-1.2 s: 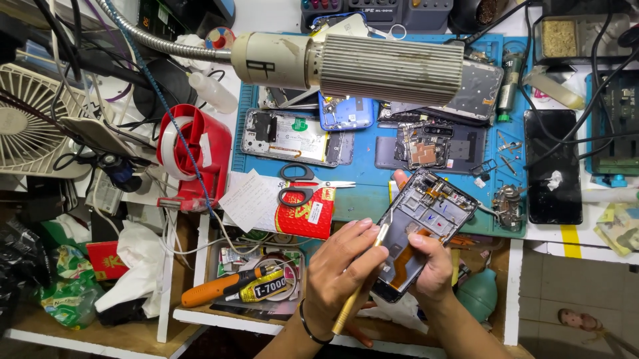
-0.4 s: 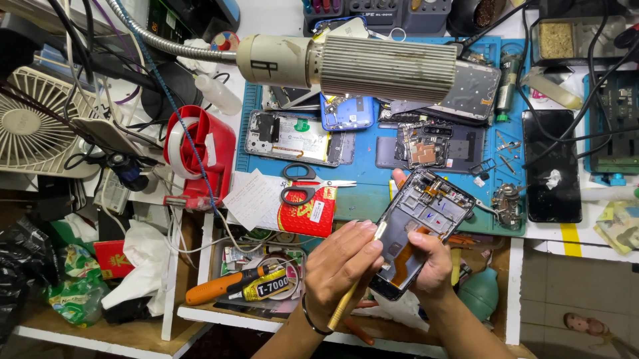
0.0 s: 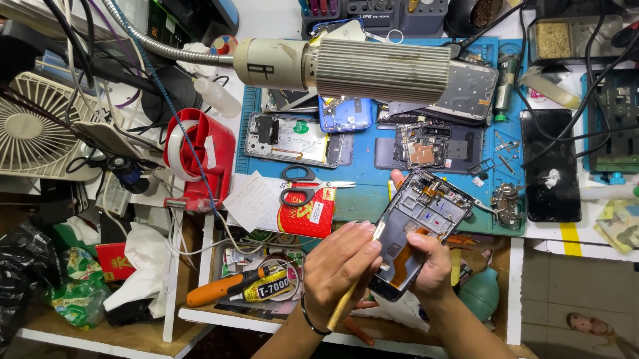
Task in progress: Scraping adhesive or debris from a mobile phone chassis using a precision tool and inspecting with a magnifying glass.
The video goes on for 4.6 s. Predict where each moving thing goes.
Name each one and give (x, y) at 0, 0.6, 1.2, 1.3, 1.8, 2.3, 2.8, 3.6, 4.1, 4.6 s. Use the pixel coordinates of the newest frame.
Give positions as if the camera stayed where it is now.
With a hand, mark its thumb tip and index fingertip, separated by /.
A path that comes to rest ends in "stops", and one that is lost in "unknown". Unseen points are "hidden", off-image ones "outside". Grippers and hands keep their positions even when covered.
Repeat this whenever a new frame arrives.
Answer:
gold-handled precision knife: (356, 277) (302, 263) (290, 231) (289, 239) (337, 254) (341, 254) (339, 253) (337, 252) stops
left hand: (377, 260)/(380, 246) (313, 249)/(332, 248) (314, 229)/(323, 218) (304, 239)/(309, 230) (342, 257)/(353, 238) (343, 257)/(354, 241) (340, 252)/(352, 239) (339, 253)/(348, 241) stops
right hand: (415, 234)/(402, 177) (415, 234)/(397, 176) (417, 231)/(388, 181) (420, 231)/(393, 178) (426, 231)/(401, 173) (425, 237)/(405, 180) (425, 237)/(404, 181) (420, 237)/(402, 179) (417, 240)/(392, 182) (419, 239)/(400, 180)

